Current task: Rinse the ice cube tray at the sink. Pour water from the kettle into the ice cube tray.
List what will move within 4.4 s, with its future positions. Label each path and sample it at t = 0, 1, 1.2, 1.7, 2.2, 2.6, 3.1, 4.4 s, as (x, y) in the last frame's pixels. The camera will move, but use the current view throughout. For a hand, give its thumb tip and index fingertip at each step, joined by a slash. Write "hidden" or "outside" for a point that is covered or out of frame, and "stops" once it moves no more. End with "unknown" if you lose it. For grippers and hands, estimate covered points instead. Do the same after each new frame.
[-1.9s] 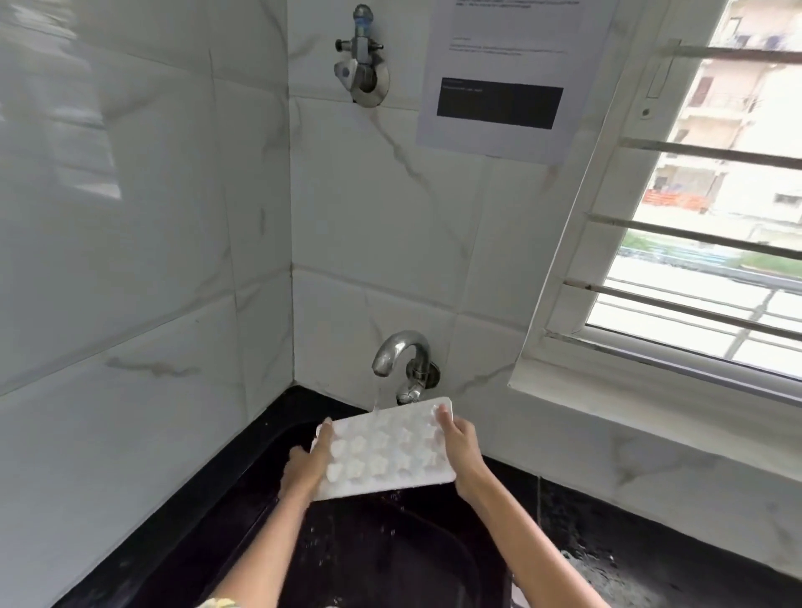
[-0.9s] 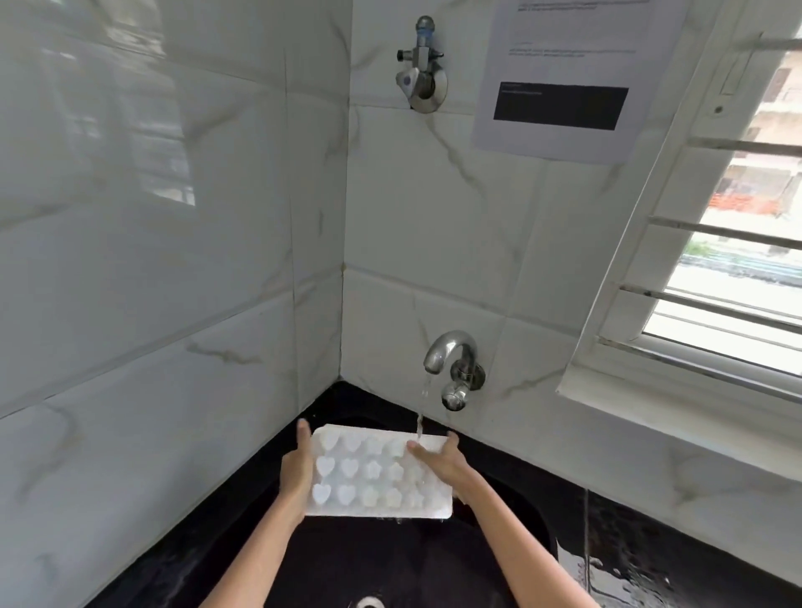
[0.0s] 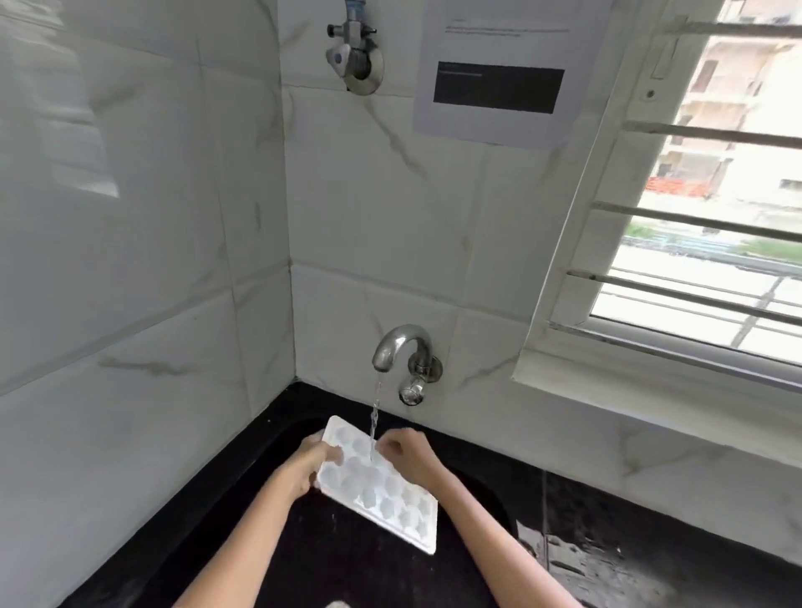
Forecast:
white plastic ice cube tray: (378, 485) (365, 495) (353, 516) (378, 528) (377, 509) (374, 530) (375, 445) outside
left hand: (341, 465)/(348, 445) (363, 468)/(356, 424) (362, 482)/(343, 400) (370, 567)/(352, 496) (304, 520)/(298, 500) (270, 542)/(293, 506) (252, 467)/(275, 422) outside
right hand: (389, 452)/(382, 456) (397, 386)/(406, 402) (400, 437)/(407, 408) (420, 503)/(418, 477) (446, 530)/(450, 509) (474, 556)/(443, 504) (482, 473)/(464, 413) outside

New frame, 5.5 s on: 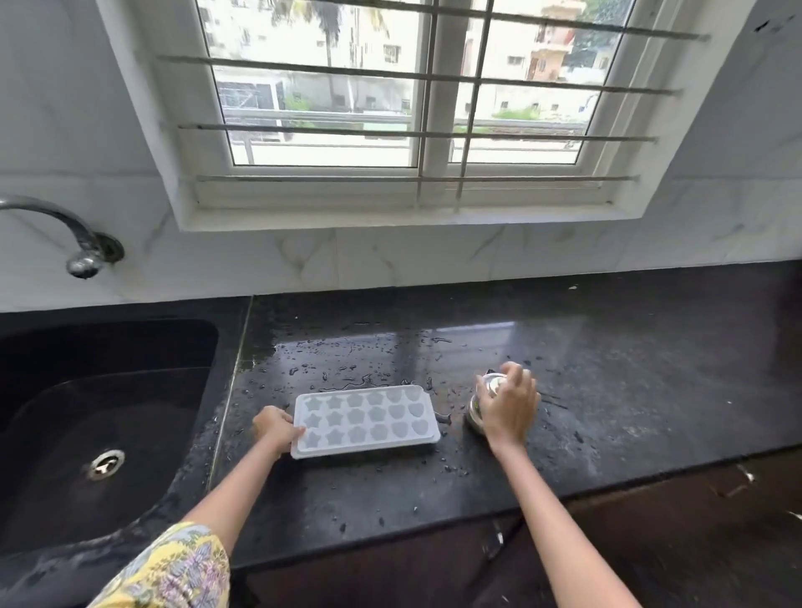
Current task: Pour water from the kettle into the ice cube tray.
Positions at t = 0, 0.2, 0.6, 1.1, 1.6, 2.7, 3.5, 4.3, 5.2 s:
small steel kettle with lid: (493, 405) (495, 407) (495, 406) (471, 397) (373, 374) (346, 370) (350, 368) (369, 368) (370, 367)
right hand: (478, 383)/(501, 379) (489, 399)/(521, 426) (491, 405)/(505, 436) (480, 384)/(501, 410) (384, 352)/(394, 364) (343, 342)/(355, 360) (358, 341)/(369, 354) (373, 340)/(387, 353) (374, 338)/(383, 354)

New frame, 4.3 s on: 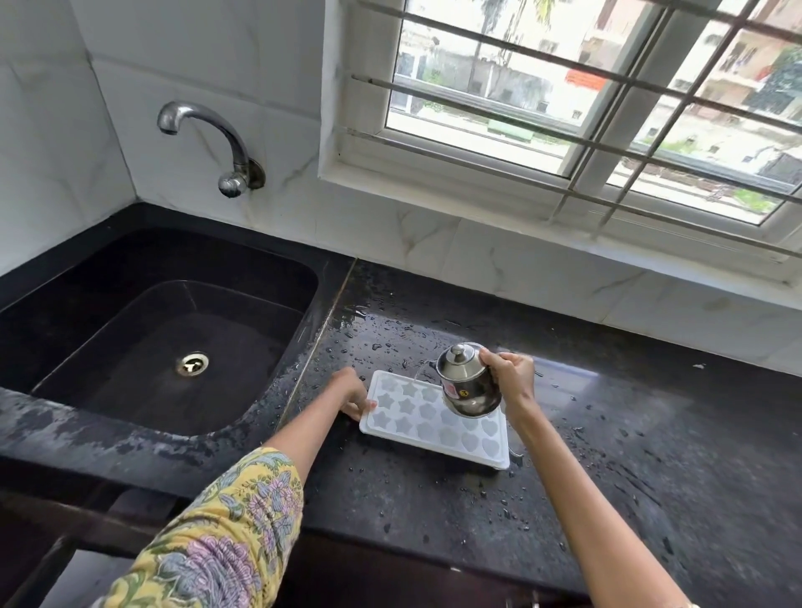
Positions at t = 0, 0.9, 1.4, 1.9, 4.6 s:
small steel kettle with lid: (469, 380) (470, 380) (488, 375) (493, 385) (513, 397)
left hand: (375, 414)/(361, 403) (374, 414)/(360, 400) (373, 413)/(359, 399) (373, 407)/(361, 399) (355, 398)/(360, 400)
right hand: (480, 351)/(490, 371) (483, 350)/(485, 369) (506, 349)/(502, 365) (507, 357)/(501, 366) (527, 370)/(523, 387)

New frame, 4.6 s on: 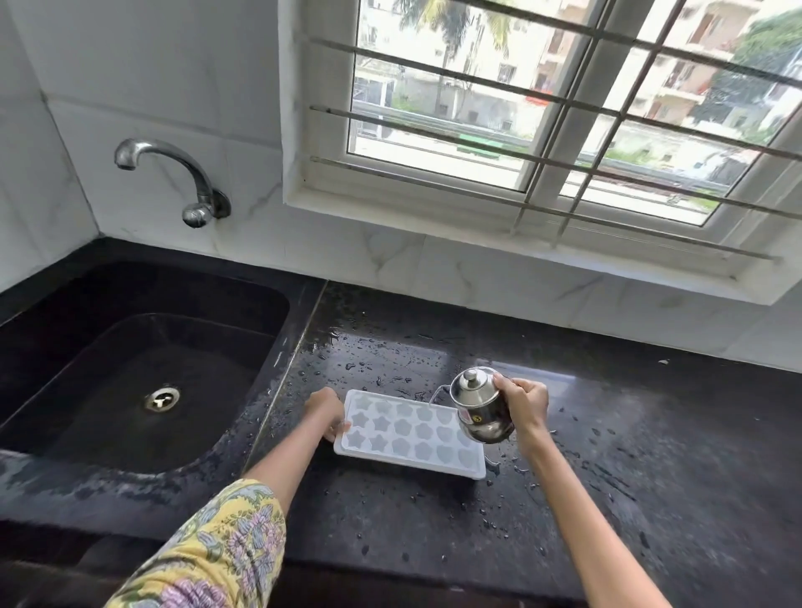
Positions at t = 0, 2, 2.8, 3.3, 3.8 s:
small steel kettle with lid: (482, 405) (501, 412) (501, 407) (517, 412) (518, 426)
right hand: (493, 377)/(492, 394) (513, 384)/(513, 405) (519, 381)/(514, 397) (533, 386)/(530, 399) (530, 396)/(528, 417)

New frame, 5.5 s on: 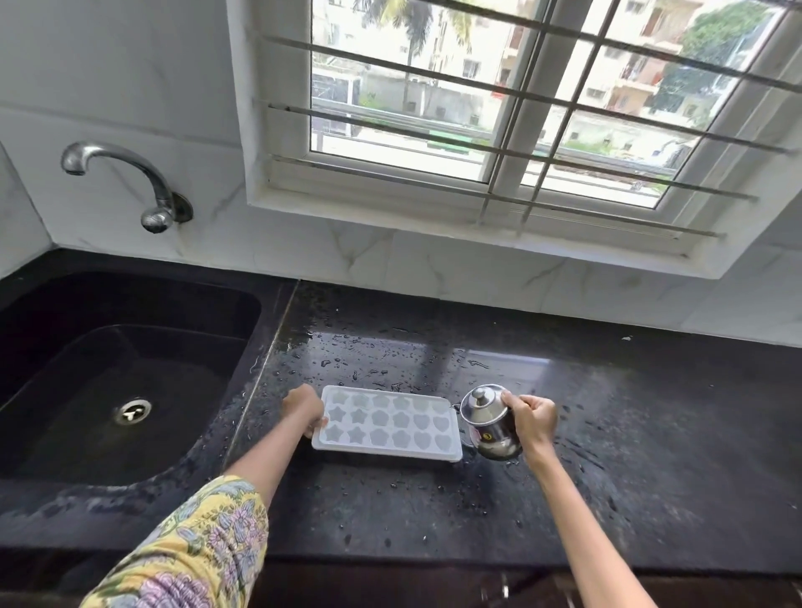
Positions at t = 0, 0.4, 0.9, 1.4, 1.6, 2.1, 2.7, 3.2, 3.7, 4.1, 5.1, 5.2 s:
small steel kettle with lid: (491, 422) (495, 417) (496, 426) (496, 417) (491, 404) (474, 423) (475, 415) (477, 415) (466, 380) (455, 405) (453, 417) (453, 415)
right hand: (502, 393)/(511, 417) (507, 389)/(514, 415) (506, 393)/(517, 420) (510, 389)/(511, 416) (508, 375)/(506, 396) (483, 394)/(493, 419) (485, 384)/(495, 410) (487, 383)/(493, 409) (484, 350)/(479, 367) (462, 371)/(471, 398) (462, 384)/(468, 409) (463, 383)/(468, 407)

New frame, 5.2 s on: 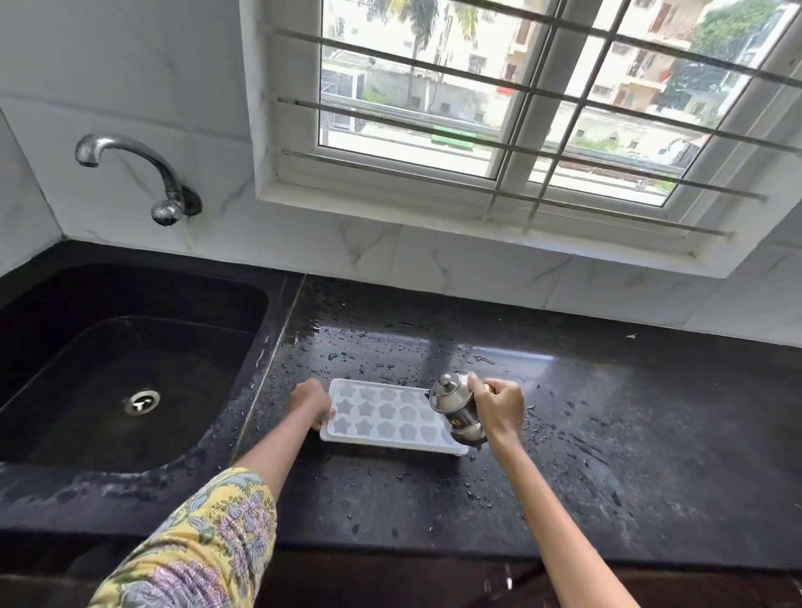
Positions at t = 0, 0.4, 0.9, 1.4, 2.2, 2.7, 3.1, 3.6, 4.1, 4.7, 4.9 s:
small steel kettle with lid: (460, 409) (457, 366) (438, 399) (440, 388) (441, 385) (421, 369) (414, 395) (418, 380) (417, 391) (391, 380) (388, 388)
right hand: (470, 377)/(476, 400) (476, 336)/(474, 358) (446, 369)/(455, 394) (447, 359)/(456, 385) (455, 354)/(454, 380) (434, 338)/(443, 365) (422, 363)/(432, 391) (426, 348)/(438, 377) (427, 361)/(436, 388) (398, 348)/(411, 376) (394, 357)/(405, 383)

